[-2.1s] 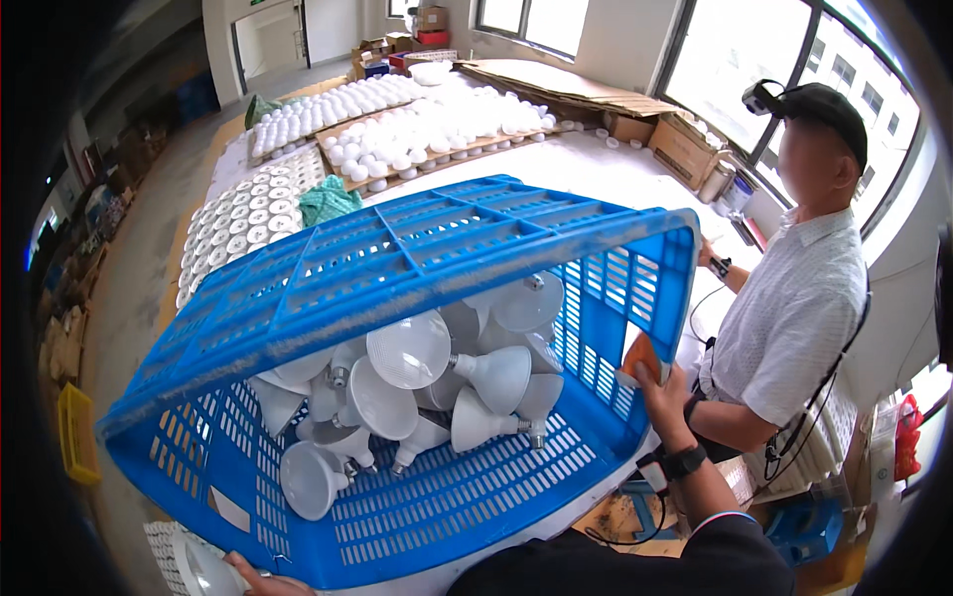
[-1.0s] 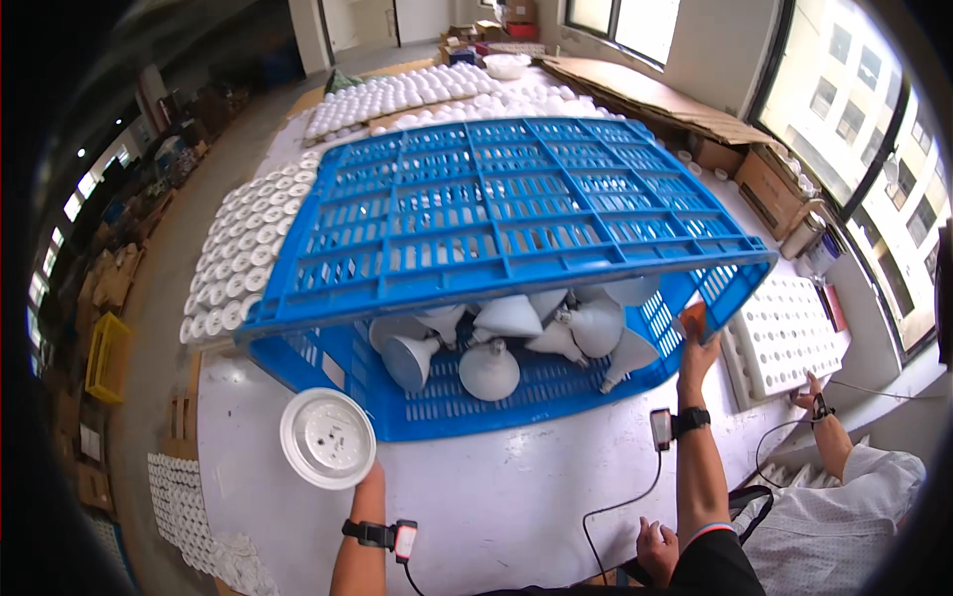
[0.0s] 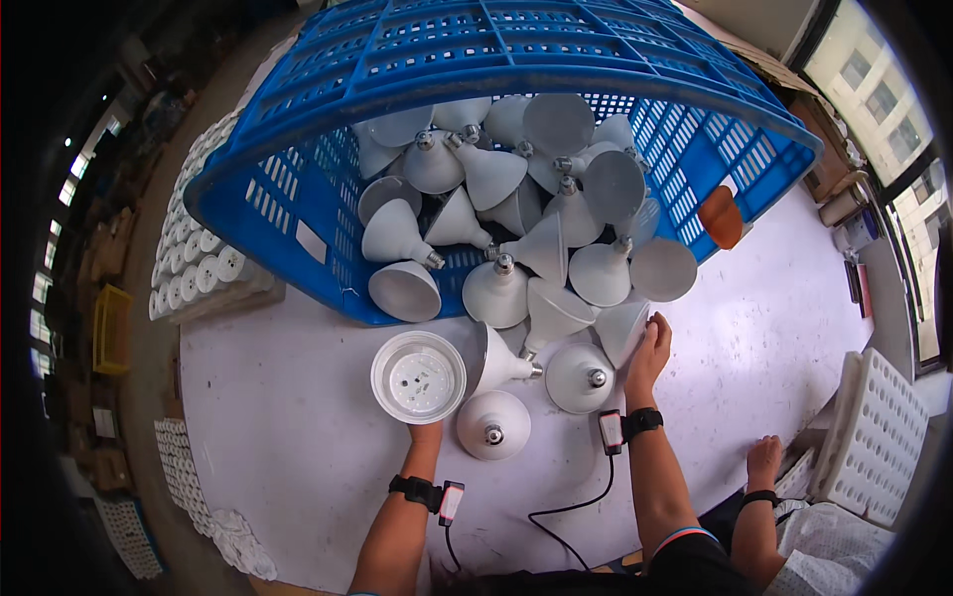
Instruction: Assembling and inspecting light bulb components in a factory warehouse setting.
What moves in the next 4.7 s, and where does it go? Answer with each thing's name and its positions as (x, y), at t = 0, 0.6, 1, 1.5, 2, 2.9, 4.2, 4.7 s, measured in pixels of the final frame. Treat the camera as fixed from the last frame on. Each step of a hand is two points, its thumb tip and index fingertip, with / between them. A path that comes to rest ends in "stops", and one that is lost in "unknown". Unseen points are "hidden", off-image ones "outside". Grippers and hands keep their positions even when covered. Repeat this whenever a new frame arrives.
white bulb housing without lens: (418, 378) (403, 513) outside (430, 583) (408, 443) (415, 478) stops
white cone-shaped light bulb: (493, 426) (493, 426) (493, 426) (493, 426) (490, 435) (541, 565) hidden hidden
left hand: (444, 393)/(434, 376) (423, 461)/(415, 435) (408, 578)/(402, 566) (419, 583)/(420, 560) (417, 468)/(399, 451) (530, 571)/(534, 539) (590, 483)/(596, 464) (661, 585)/(659, 579)
right hand: (657, 324)/(661, 313) (620, 425)/(613, 418) outside/(422, 589) (468, 583)/(466, 565) (503, 432)/(507, 414) (590, 546)/(576, 540) outside outside

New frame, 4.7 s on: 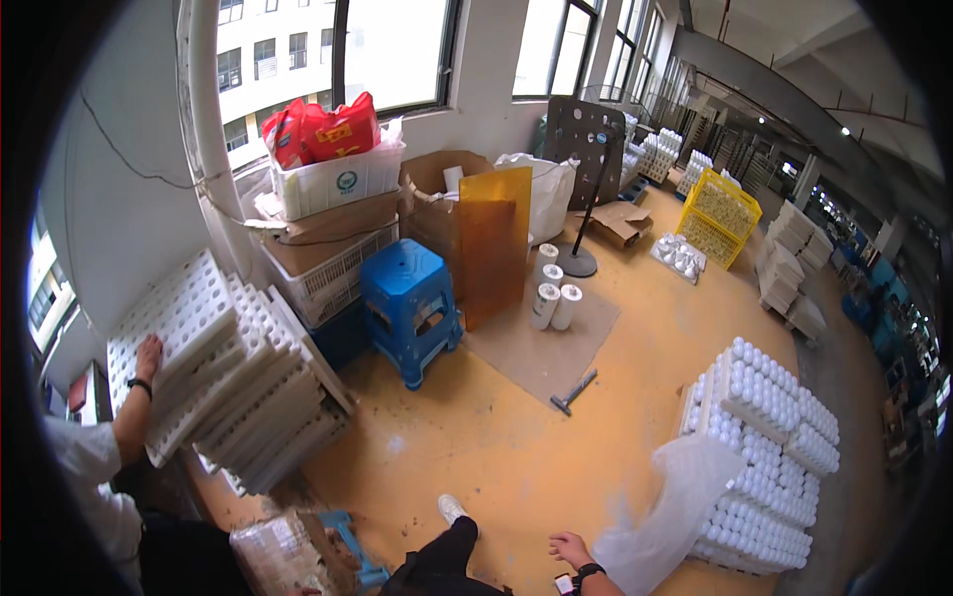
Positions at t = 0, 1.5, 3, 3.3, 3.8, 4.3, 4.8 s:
red bag with gold print: (341, 130) (338, 112) (360, 91) (348, 124) (350, 116) hidden hidden
camouflage apron with gray lining: hidden (344, 147) (278, 156) (286, 195) (357, 261) (489, 539) outside
left hand: (316, 592)/(318, 590) (323, 165)/(324, 160) (270, 200)/(257, 202) (317, 222)/(291, 237) (412, 310)/(384, 340) (525, 491)/(527, 547) outside
right hand: (550, 540)/(547, 539) (370, 95)/(372, 98) (400, 47)/(399, 49) (388, 113)/(390, 111) (311, 236)/(299, 245) (438, 584)/outside outside

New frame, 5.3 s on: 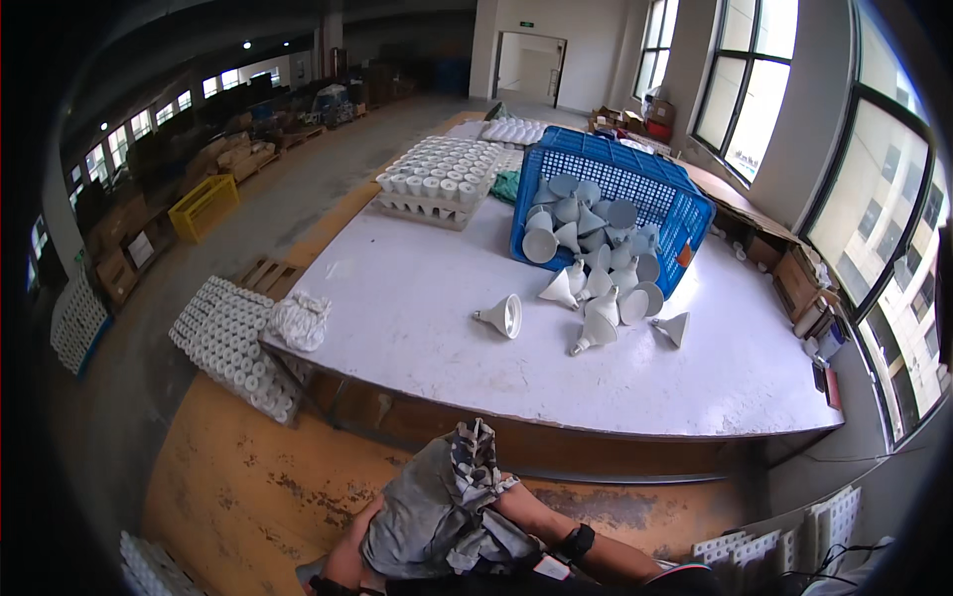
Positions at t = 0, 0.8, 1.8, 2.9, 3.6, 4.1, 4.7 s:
camouflage apron with gray lining: (444, 510) (417, 338) (423, 306) (414, 318) (406, 285) (405, 295) (380, 299)
left hand: (376, 500)/(396, 498) (405, 360)/(410, 342) (401, 251)/(409, 242) (387, 315)/(387, 314) (379, 296)/(381, 290) (390, 304)/(388, 299) (397, 294)/(392, 293)
right hand: (471, 483)/(459, 474) (471, 340)/(463, 355) (500, 365)/(507, 367) (413, 338)/(423, 342) (414, 300)/(417, 282) (409, 308)/(410, 293) (411, 310)/(411, 294)

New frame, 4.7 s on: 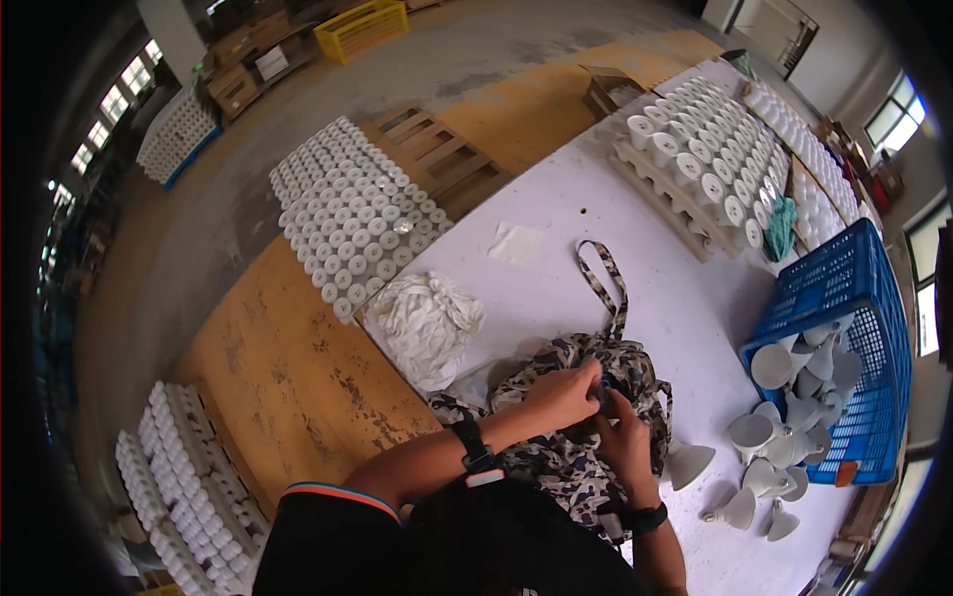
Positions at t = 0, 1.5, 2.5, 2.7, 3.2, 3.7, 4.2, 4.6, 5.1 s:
camouflage apron with gray lining: (573, 417) (586, 430) (615, 441) (606, 435) (616, 447) (608, 451) (617, 447) (609, 433) (604, 440)
left hand: (597, 397)/(590, 384) (572, 382)/(566, 373) (566, 395)/(578, 377) (550, 416)/(569, 385) (563, 405)/(566, 394) (547, 404)/(552, 390) (570, 429)/(589, 402) (568, 424)/(575, 397) (565, 424)/(577, 400)
right hand: (600, 419)/(612, 390) (718, 379)/(695, 371) (588, 432)/(595, 426) (589, 422)/(591, 409) (584, 418)/(594, 407) (577, 420)/(582, 419) (585, 427)/(587, 423) (592, 416)/(596, 417) (600, 420)/(607, 414)

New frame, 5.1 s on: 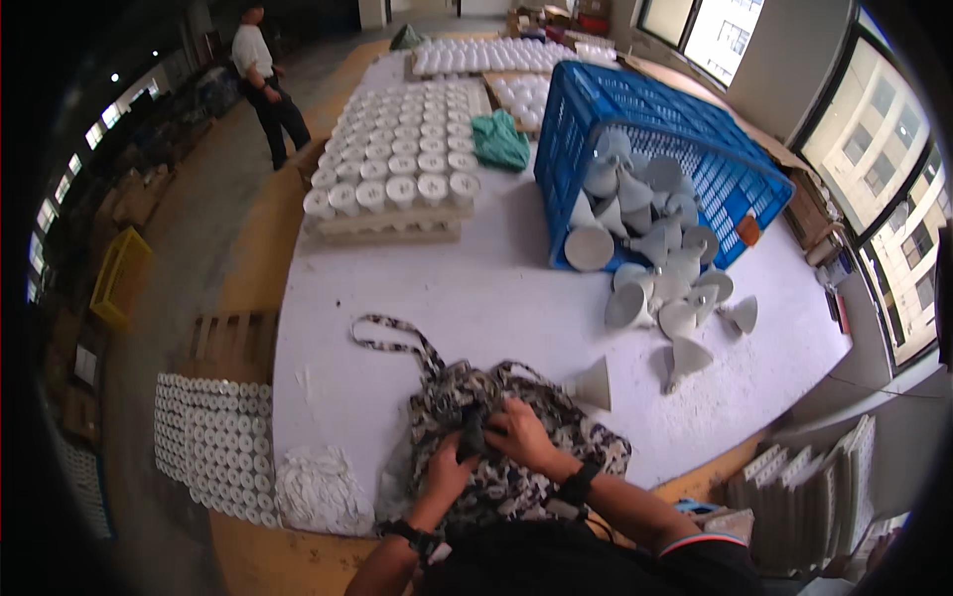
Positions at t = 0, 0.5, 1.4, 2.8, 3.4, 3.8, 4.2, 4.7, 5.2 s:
white cone-shaped light bulb: (686, 359) (686, 359) (674, 349) (699, 437) (701, 433) (700, 429) stops
small yellow and black screwdriver: hidden (592, 427) (700, 380) (700, 456) (694, 461) (692, 457) (684, 461) (695, 452) (695, 457)
left hand: (476, 456)/(465, 433) (469, 450)/(462, 439) (657, 365)/(623, 334) (665, 483)/(654, 424) stops
right hand: (486, 436)/(488, 427) (602, 378)/(586, 389) (701, 388)/(691, 376) (709, 472)/(703, 455) (706, 473)/(693, 461) (704, 469)/(693, 457) (695, 472)/(685, 462) (709, 460)/(698, 453) (707, 464)/(694, 457)

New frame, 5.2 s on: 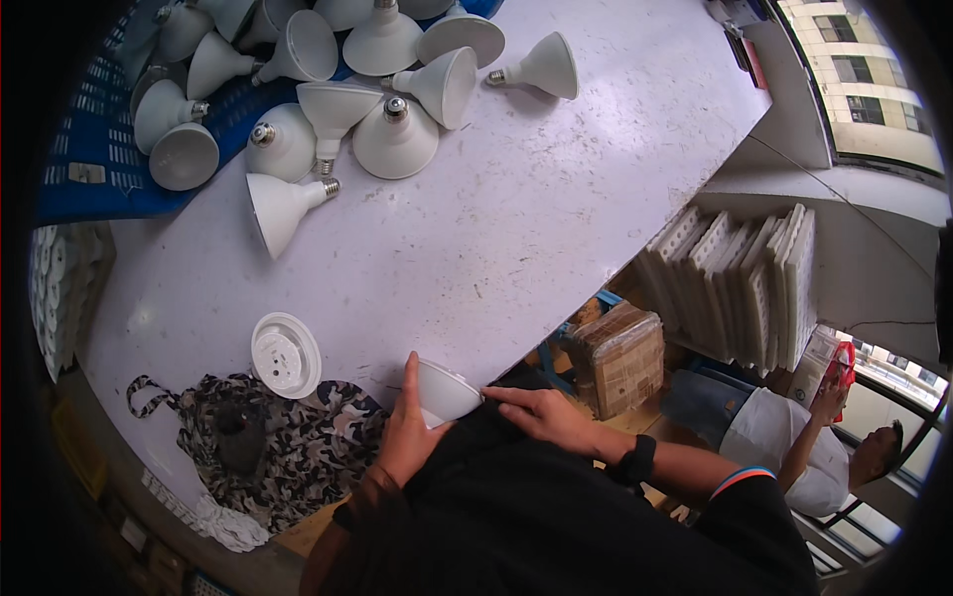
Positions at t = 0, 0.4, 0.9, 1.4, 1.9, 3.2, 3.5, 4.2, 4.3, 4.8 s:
white cone-shaped light bulb: (444, 393) (445, 389) (432, 399) (395, 444) (389, 435) (492, 195) stops
small yellow and black screwdriver: (485, 392) (488, 375) (488, 337) (447, 295) (458, 251) (554, 235) (515, 241) (341, 418) (288, 422) (276, 415)
clear round plastic lens: hidden (448, 364) (441, 356) (428, 300) (400, 229) stops
left hand: (452, 420)/(411, 355) (453, 418)/(419, 352) (448, 421)/(410, 358) (411, 462)/(392, 428) (416, 463)/(394, 434) (419, 391)/(402, 367) (406, 422)/(406, 416) (249, 478)/(237, 472) (245, 453)/(229, 445) (259, 463)/(246, 452)
right hand: (506, 407)/(489, 387) (504, 399)/(493, 371) (495, 352)/(489, 332) (449, 318)/(458, 299) (456, 264)/(467, 257) (543, 245)/(534, 246) (528, 257)/(517, 261) (351, 427)/(339, 416) (281, 432)/(274, 421) (290, 416)/(273, 408)

